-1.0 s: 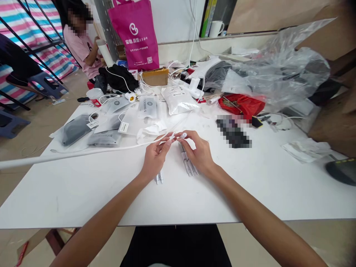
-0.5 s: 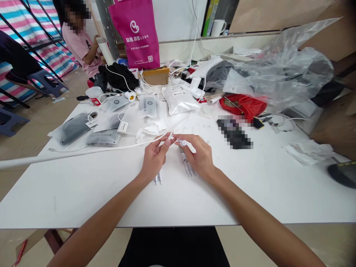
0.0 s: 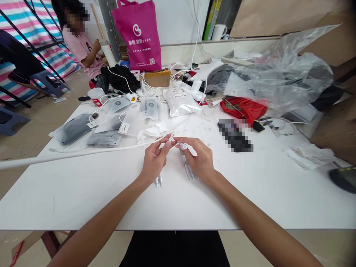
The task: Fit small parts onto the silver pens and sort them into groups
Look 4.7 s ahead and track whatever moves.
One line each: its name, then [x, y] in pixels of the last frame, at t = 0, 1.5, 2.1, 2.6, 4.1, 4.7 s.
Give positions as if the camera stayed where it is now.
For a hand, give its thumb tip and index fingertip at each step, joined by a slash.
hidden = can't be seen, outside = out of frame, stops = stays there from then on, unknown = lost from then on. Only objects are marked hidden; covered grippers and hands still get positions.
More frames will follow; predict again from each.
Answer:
silver pen with grey grip: [182, 146] [185, 149] [186, 136] [184, 137] [191, 149] [191, 149]
left hand: [173, 142]/[174, 143] [170, 138]/[172, 142] [178, 146]/[178, 149] [180, 149]/[178, 152] [171, 147]/[175, 144] [171, 149]/[178, 142]
right hand: [182, 146]/[177, 142] [179, 147]/[174, 143] [183, 138]/[187, 139] [178, 144]/[184, 143] [176, 144]/[173, 147] [176, 146]/[174, 152]

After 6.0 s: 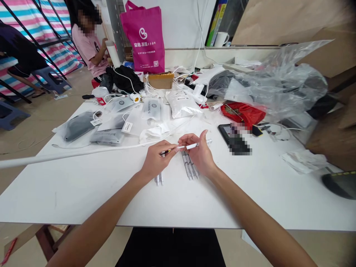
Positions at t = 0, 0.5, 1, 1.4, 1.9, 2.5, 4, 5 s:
silver pen with grey grip: [196, 145] [193, 147] [193, 148] [193, 148] [193, 147] [177, 163] [194, 140] [187, 144]
thin black pen refill: [166, 152] [167, 153] [167, 154] [168, 154] [169, 156] [164, 160] [164, 147] [164, 151]
left hand: [179, 150]/[181, 148] [180, 151]/[183, 148] [181, 152]/[183, 150] [182, 153]/[182, 152] [182, 153]/[185, 155] [171, 171]/[170, 166] [176, 145]/[175, 148] [179, 150]/[179, 149]
right hand: [211, 128]/[183, 140] [202, 133]/[178, 143] [202, 133]/[179, 143] [202, 133]/[179, 143] [205, 131]/[179, 144] [168, 172]/[175, 168] [188, 136]/[187, 143] [179, 145]/[178, 151]

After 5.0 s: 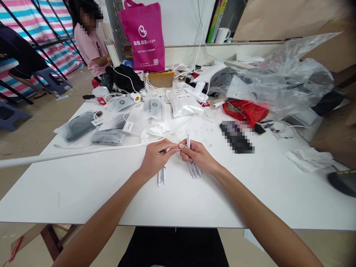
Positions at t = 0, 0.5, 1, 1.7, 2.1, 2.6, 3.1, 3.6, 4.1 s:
left hand: [180, 149]/[180, 148] [178, 151]/[177, 151] [177, 151]/[179, 145] [175, 145]/[178, 144] [174, 143]/[175, 142] [172, 143]/[175, 141] [170, 145]/[176, 144] stops
right hand: [180, 144]/[180, 151] [178, 147]/[181, 154] [180, 144]/[180, 153] [180, 145]/[175, 149] [185, 139]/[176, 137] [184, 140]/[174, 137] [176, 147]/[170, 146] [184, 139]/[179, 142] [181, 142]/[175, 142]

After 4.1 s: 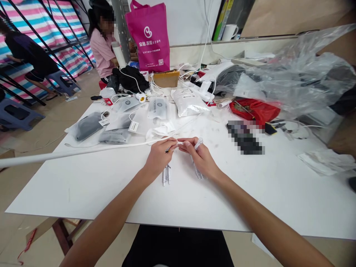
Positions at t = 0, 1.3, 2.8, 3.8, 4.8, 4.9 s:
silver pen with grey grip: [197, 145] [195, 145] [188, 148] [187, 147] [181, 148] [178, 148]
thin black pen refill: [169, 151] [174, 155] [196, 152] stops
left hand: [176, 144]/[181, 144] [185, 151]/[187, 151] [189, 156]/[185, 148] [178, 148]/[185, 143] [181, 149]/[181, 148] [181, 150]/[181, 148]
right hand: [187, 142]/[180, 142] [198, 136]/[183, 144] [184, 147]/[184, 148] [184, 148]/[184, 148] [184, 149]/[185, 150] [185, 149]/[185, 151]

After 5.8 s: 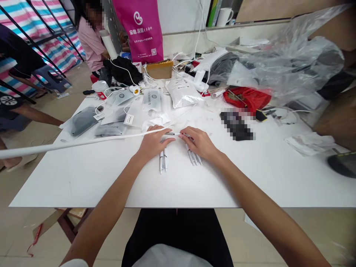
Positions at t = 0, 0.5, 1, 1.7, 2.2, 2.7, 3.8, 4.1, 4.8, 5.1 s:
silver pen with grey grip: [170, 136] [166, 136] [167, 136] [171, 134] [172, 133] [185, 130] [206, 127] [198, 132] [169, 148] [170, 154]
thin black pen refill: [189, 137] [189, 137] [189, 138] [194, 130] [196, 126] hidden hidden hidden hidden hidden
left hand: [174, 139]/[173, 132] [172, 137]/[173, 135] [174, 137]/[174, 135] [175, 136]/[174, 134] [173, 132]/[174, 133] [177, 137]/[174, 139] [182, 143]/[180, 138] [188, 149]/[186, 143] [168, 129]/[168, 127] [172, 134]/[174, 137]
right hand: [181, 136]/[179, 137] [181, 137]/[182, 139] [180, 138]/[181, 140] [186, 129]/[186, 134] [191, 122]/[189, 130] [194, 120]/[188, 126] [223, 110]/[216, 127] [219, 113]/[207, 132] [169, 165]/[166, 148] [169, 164]/[169, 158]

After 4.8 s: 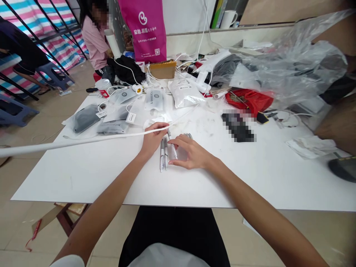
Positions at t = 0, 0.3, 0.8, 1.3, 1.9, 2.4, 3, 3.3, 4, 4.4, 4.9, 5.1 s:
silver pen with grey grip: [170, 147] [171, 152] [169, 160] stops
silver pen with grey grip: hidden hidden [194, 155] [192, 149] [196, 130] [184, 138] [181, 137] [182, 138] [183, 138] [183, 138] [185, 132] [185, 133]
left hand: [170, 128]/[170, 127] [173, 134]/[175, 136] [174, 138]/[176, 138] [171, 139]/[176, 136] [175, 136]/[179, 134] [178, 136]/[179, 136] [180, 138]/[179, 137] [177, 135]/[175, 138] [176, 136]/[174, 140] [178, 140]/[180, 138] [171, 134]/[176, 134] [175, 135]/[177, 135]
right hand: [170, 163]/[167, 147] [169, 163]/[170, 156] [187, 144]/[189, 142] [185, 144]/[189, 144] [194, 129]/[194, 127] [181, 139]/[182, 139] [183, 136]/[184, 138] [180, 140]/[181, 138] [181, 138]/[182, 137] [181, 138]/[183, 140] [186, 133]/[184, 133] [186, 134]/[183, 133]

